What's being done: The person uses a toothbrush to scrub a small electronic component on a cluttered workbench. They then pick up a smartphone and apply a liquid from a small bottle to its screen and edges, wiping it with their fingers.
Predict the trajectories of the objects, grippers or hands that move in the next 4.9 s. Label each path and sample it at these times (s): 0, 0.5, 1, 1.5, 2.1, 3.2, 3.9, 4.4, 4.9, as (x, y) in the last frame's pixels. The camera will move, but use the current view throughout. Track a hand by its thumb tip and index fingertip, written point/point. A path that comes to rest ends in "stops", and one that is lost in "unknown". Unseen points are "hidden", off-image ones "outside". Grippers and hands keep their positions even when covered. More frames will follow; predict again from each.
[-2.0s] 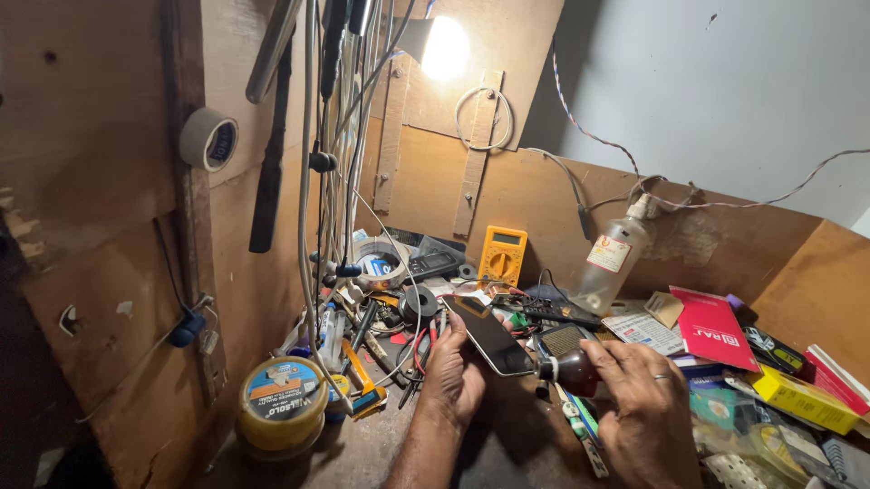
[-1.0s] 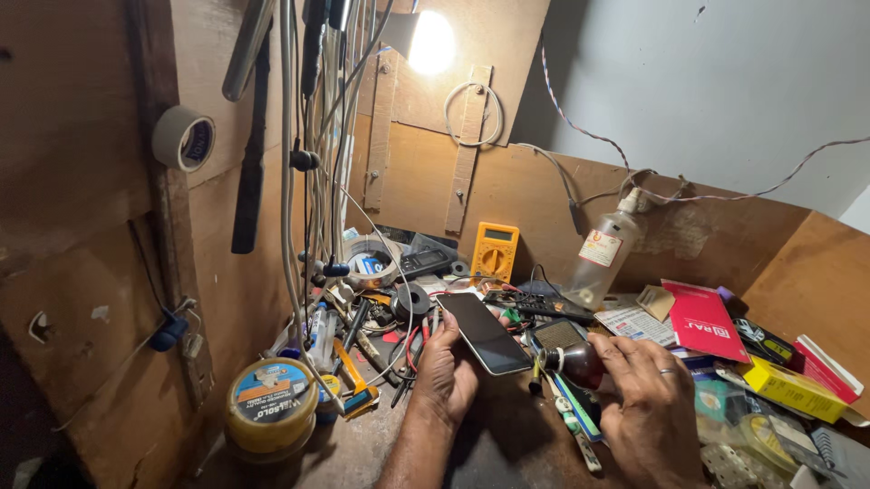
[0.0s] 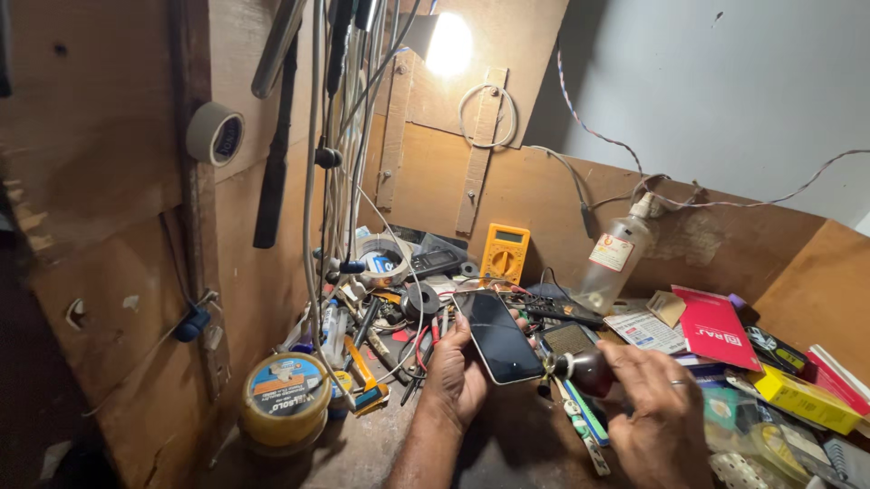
black-screen smartphone: (499, 337) (498, 336) (496, 335) (497, 337) (499, 329) (521, 388) (517, 390) (523, 379) (515, 357)
small brown bottle: (587, 371) (586, 372) (589, 372) (567, 375) (557, 369) (537, 348) (524, 349) (548, 333) (621, 354)
left hand: (463, 311)/(492, 302) (459, 310)/(492, 301) (457, 312)/(490, 307) (465, 308)/(497, 316) (471, 311)/(501, 316) (509, 324)/(556, 348) (519, 334)/(555, 355) (517, 334)/(554, 349) (503, 329)/(548, 340)
right hand: (627, 409)/(608, 341) (621, 405)/(609, 345) (610, 402)/(608, 345) (605, 404)/(583, 342) (606, 403)/(570, 335) (560, 372)/(537, 313) (554, 356)/(528, 311) (555, 365)/(552, 302) (593, 371)/(632, 319)

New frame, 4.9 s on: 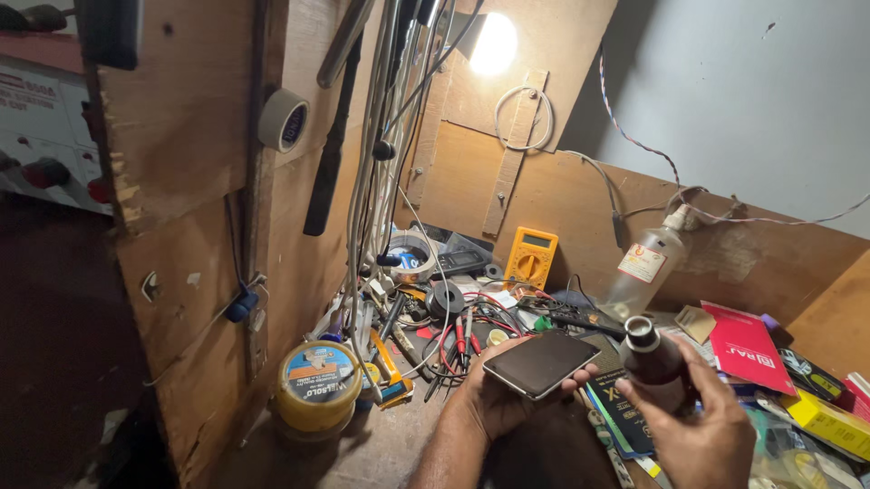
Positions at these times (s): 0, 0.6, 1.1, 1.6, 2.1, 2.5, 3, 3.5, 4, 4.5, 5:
black-screen smartphone: (541, 363) (533, 360) (533, 368) (550, 405) (556, 412) stops
small brown bottle: (654, 367) (638, 410) (638, 412) (658, 408) (597, 368) (592, 362) (582, 359) (587, 358) (595, 364) (600, 363) (623, 374)
left hand: (530, 334)/(576, 348) (516, 334)/(559, 346) (516, 335)/(564, 353) (536, 362)/(578, 395) (540, 365)/(581, 402) (553, 367)/(587, 408) (547, 362)/(583, 404) (553, 364)/(586, 410) (552, 367)/(589, 407) (555, 367)/(593, 406) (563, 374)/(593, 421)
right hand: (623, 382)/(666, 332) (601, 421)/(637, 387) (598, 421)/(631, 388) (621, 423)/(667, 376) (594, 394)/(586, 333) (604, 385)/(580, 326) (604, 376)/(577, 328) (611, 376)/(582, 328) (606, 388)/(588, 331) (622, 396)/(595, 332) (675, 399)/(631, 342)

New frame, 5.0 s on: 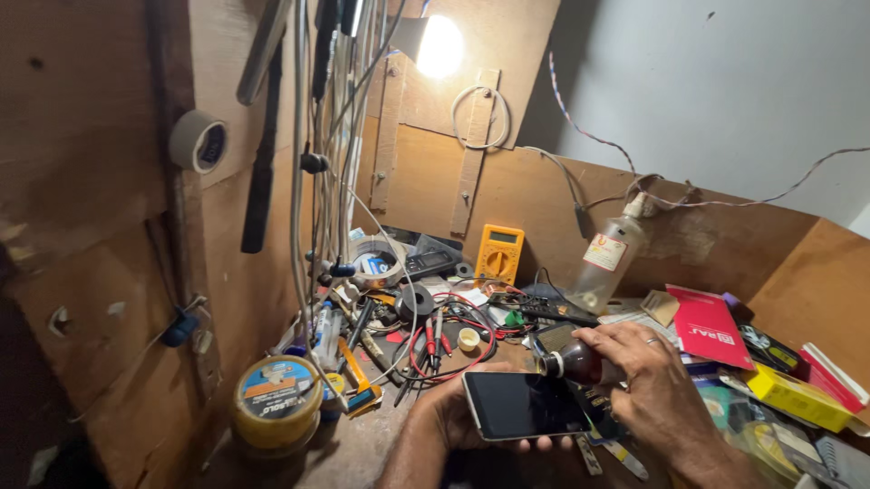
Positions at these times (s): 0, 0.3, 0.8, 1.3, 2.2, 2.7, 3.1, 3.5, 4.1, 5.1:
black-screen smartphone: (526, 406) (524, 405) (512, 387) (510, 369) (472, 342) (490, 361) (494, 369) (489, 365) (462, 358) (459, 358)
small brown bottle: (580, 363) (606, 352) (637, 396) (617, 420) (644, 420) (642, 422) (637, 419) (637, 420) (595, 429) (536, 366)
left hand: (526, 367)/(557, 410) (521, 365)/(558, 405) (503, 339)/(547, 368) (485, 328)/(529, 342) (431, 315)/(469, 307) (461, 330)/(482, 334) (471, 333)/(489, 337) (458, 332)/(481, 334) (426, 317)/(445, 326) (420, 323)/(426, 329)
right hand: (630, 383)/(586, 331) (631, 382)/(611, 323) (604, 408)/(647, 365) (588, 431)/(627, 391) (611, 426)/(667, 408) (612, 425)/(667, 408) (606, 426)/(658, 402) (605, 427)/(653, 405) (568, 449)/(609, 412) (516, 384)/(547, 350)

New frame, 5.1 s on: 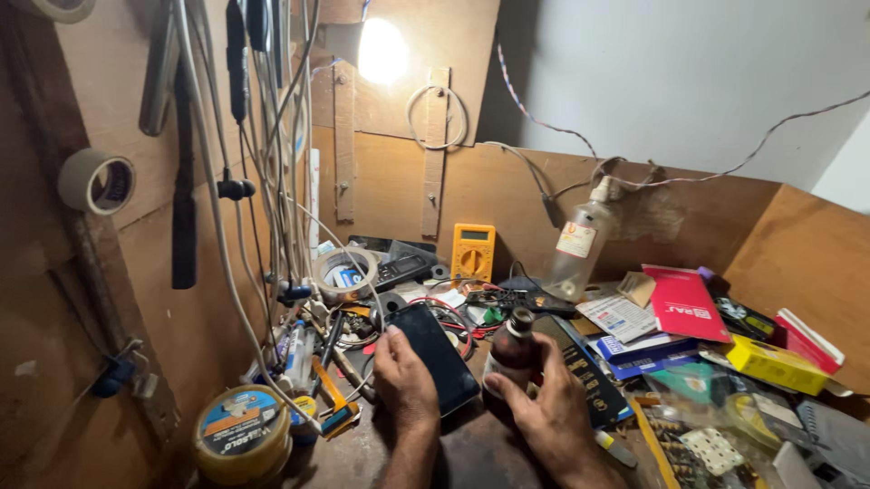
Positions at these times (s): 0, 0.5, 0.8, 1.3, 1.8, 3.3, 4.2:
black-screen smartphone: (435, 357) (430, 354) (429, 353) (421, 349) (417, 349) (422, 354) (423, 361)
small brown bottle: (511, 356) (490, 335) (486, 325) (485, 329) (501, 302) (486, 333) (485, 333)
white bottle cap: (438, 337) (438, 337) (438, 337) (438, 337) hidden (493, 291) (491, 295)
left hand: (390, 328)/(400, 333) (386, 327)/(401, 336) (385, 327)/(401, 337) (378, 327)/(389, 335) (368, 327)/(386, 335) (377, 325)/(396, 338) (384, 327)/(393, 337)
right hand: (490, 378)/(519, 339) (471, 351)/(501, 323) (466, 339)/(497, 314) (479, 324)/(510, 280) (441, 336)/(446, 326) (496, 300)/(493, 274) (466, 345)/(490, 274)

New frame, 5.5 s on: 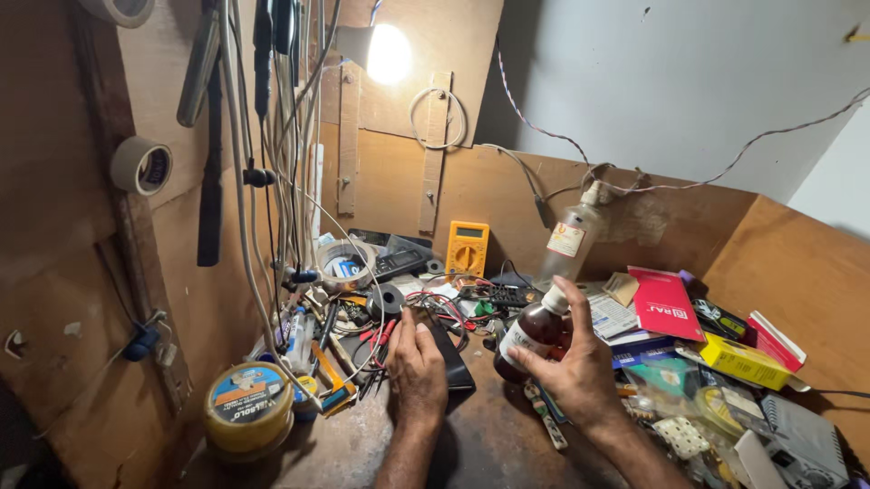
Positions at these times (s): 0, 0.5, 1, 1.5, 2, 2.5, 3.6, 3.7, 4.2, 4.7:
small brown bottle: (531, 338) (547, 327) (519, 336) (512, 347) (509, 345) (507, 345) (392, 339) (393, 338) (396, 344) (390, 334)
white bottle cap: (557, 299) (575, 284) (534, 294) (539, 312) (533, 313) (532, 313) (394, 294) (395, 293) (397, 300) (383, 291)
green and white toothbrush: (541, 407) (541, 407) (541, 407) (541, 407) (541, 407) (541, 407) (530, 362) stops
left hand: (418, 324)/(404, 309) (428, 327)/(402, 309) (523, 380)/(500, 311) (514, 376)/(503, 320) (513, 376)/(497, 320) (505, 372)/(493, 318) (423, 368)/(379, 341) (424, 367)/(380, 332) (423, 372)/(386, 337) (421, 364)/(382, 340)
right hand: (514, 351)/(556, 280) (530, 341)/(571, 266) (503, 353)/(530, 275) (526, 313)/(540, 305) (522, 314)/(524, 299) (524, 312)/(541, 302) (521, 368)/(533, 365) stops

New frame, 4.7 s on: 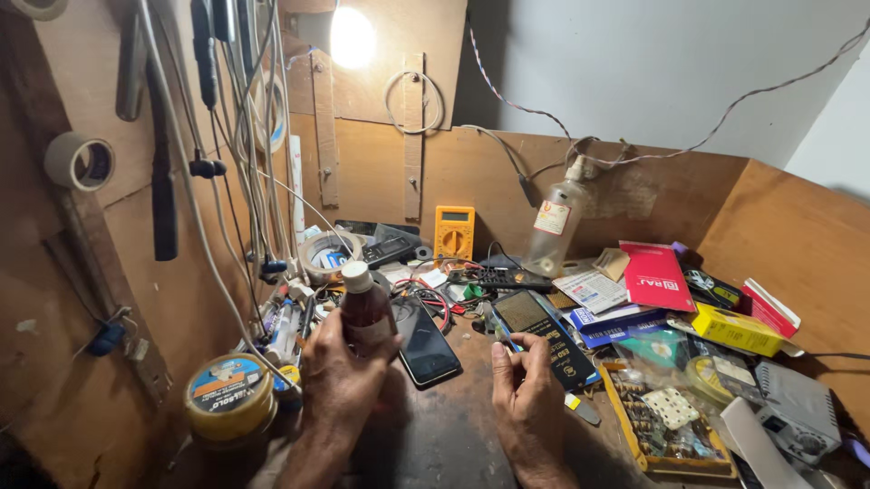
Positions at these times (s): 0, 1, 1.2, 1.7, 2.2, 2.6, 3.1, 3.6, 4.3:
black-screen smartphone: (421, 342) (421, 342) (421, 342) (421, 342) (421, 342) (430, 339) (449, 335) (471, 327) (450, 341)
white bottle cap: (356, 274) (376, 281) stops
green and white toothbrush: (508, 340) (513, 340) (516, 342) (515, 350) (513, 337) (534, 392) (534, 392) (527, 382) (519, 371)
left hand: (400, 345)/(361, 323) (369, 390)/(365, 372) (377, 392)/(373, 350) (449, 364)/(459, 331) (423, 357)/(431, 326) (407, 353)/(413, 328) (408, 350)/(416, 331) (446, 298)/(448, 292) (409, 312)/(457, 313)
right hand: (497, 347)/(512, 343) (502, 345)/(516, 343) (507, 343)/(521, 340) (530, 344)/(540, 342) (505, 342)/(513, 342) (423, 373)/(465, 320) (437, 362)/(491, 321) (463, 358)/(522, 327) (509, 377)/(533, 366)

